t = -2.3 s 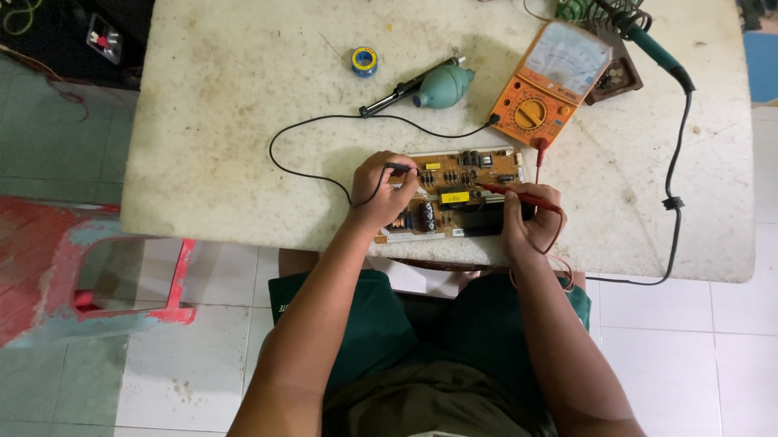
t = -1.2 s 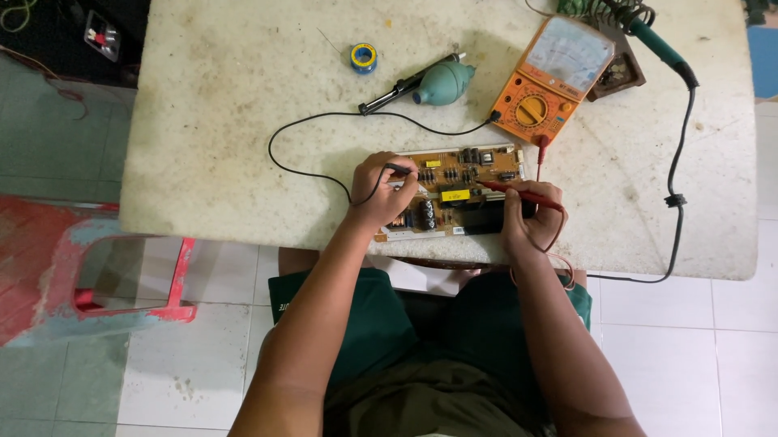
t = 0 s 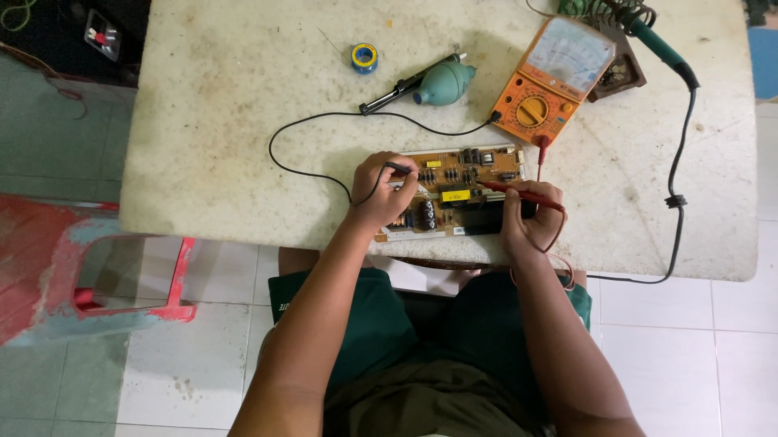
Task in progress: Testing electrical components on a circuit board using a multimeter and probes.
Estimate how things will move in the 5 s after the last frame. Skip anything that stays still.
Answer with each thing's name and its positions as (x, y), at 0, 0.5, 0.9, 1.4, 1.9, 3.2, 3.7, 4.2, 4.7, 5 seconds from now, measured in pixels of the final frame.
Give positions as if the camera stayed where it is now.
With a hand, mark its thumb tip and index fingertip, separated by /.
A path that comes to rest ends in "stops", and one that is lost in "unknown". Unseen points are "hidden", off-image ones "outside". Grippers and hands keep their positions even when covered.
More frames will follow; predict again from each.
left hand: (413, 172)/(420, 175) (413, 172)/(419, 175) (414, 172)/(419, 176) (414, 173)/(419, 176) (413, 173)/(419, 176) (413, 172)/(419, 176) (401, 160)/(407, 159) (410, 157)/(411, 159) stops
right hand: (509, 190)/(517, 189) (508, 190)/(515, 190) (510, 188)/(516, 188) (517, 184)/(520, 184) (518, 181)/(521, 182) stops

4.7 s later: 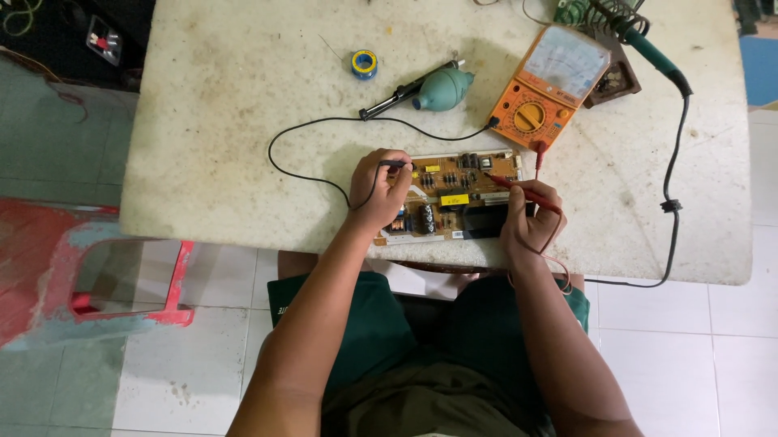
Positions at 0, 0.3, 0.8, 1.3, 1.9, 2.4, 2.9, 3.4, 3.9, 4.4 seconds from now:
black multimeter probe: (395, 163) (394, 163) (394, 163) (395, 164) (374, 160) stops
left hand: (409, 163)/(411, 165) (409, 163)/(412, 165) (408, 163)/(412, 165) (409, 165)/(412, 166) (383, 160)/(389, 160) (385, 159)/(388, 162) (387, 159)/(390, 165) (380, 158)/(384, 163) (385, 163)/(386, 168) (386, 163)/(386, 168)

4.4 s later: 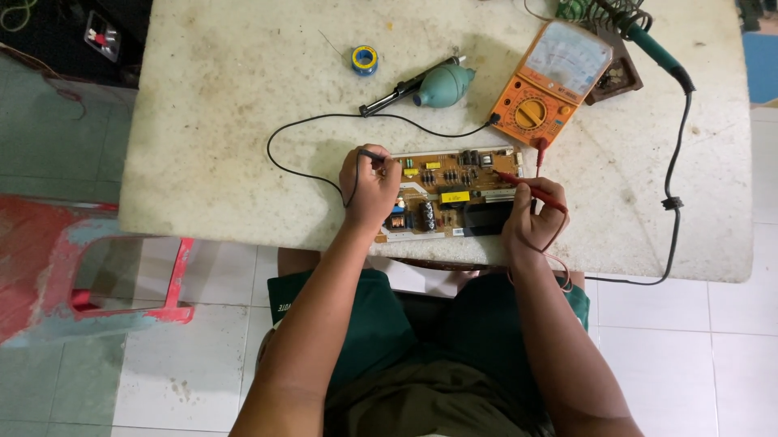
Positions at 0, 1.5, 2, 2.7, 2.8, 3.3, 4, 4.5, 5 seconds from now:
black multimeter probe: (373, 155) (376, 155) (375, 155) (357, 154) (358, 156) (365, 155) stops
red multimeter probe: (531, 191) (469, 179) stops
right hand: (524, 183)/(528, 185) (461, 178)/(468, 174) (462, 178)/(470, 175) (463, 176)/(471, 175) (464, 177)/(471, 174) (462, 177)/(469, 175) (463, 176)/(470, 175) stops

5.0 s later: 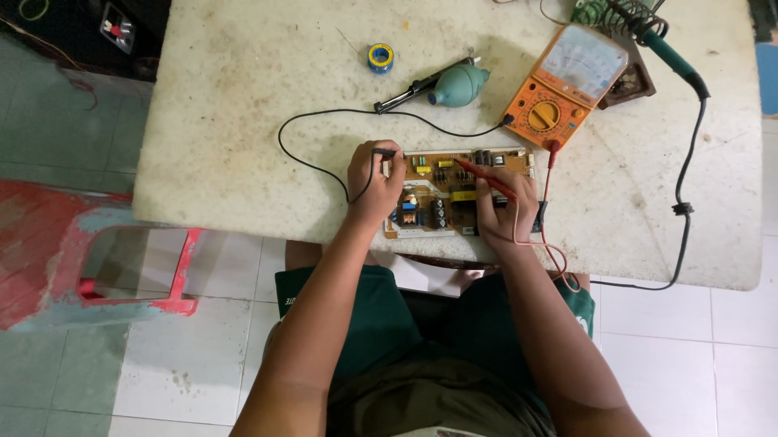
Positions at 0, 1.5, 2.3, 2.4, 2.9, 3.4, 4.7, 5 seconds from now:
red multimeter probe: (486, 176) (496, 187) (496, 187) (495, 187) (498, 187) (497, 187) (468, 192) (470, 191)
right hand: (483, 177)/(485, 174) (496, 183)/(498, 180) (496, 183)/(498, 181) (496, 183)/(498, 181) (496, 183)/(498, 181) (497, 184)/(499, 180) (463, 196)/(464, 189) (465, 196)/(466, 188)

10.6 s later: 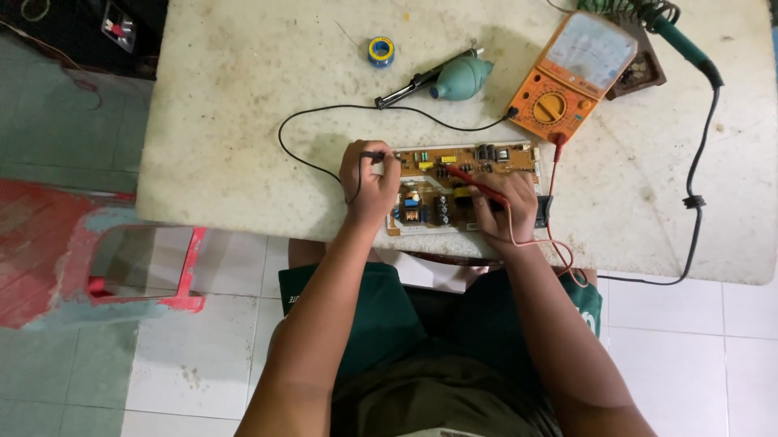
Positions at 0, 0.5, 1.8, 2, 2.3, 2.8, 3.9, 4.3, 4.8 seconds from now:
red multimeter probe: (477, 185) (477, 185) hidden hidden hidden (574, 396) (592, 199) (588, 199) (585, 199)
left hand: (387, 154)/(391, 161) (399, 153)/(401, 158) (398, 142)/(401, 144) (400, 150)/(404, 152) (392, 150)/(395, 154) (397, 156)/(400, 160) stops

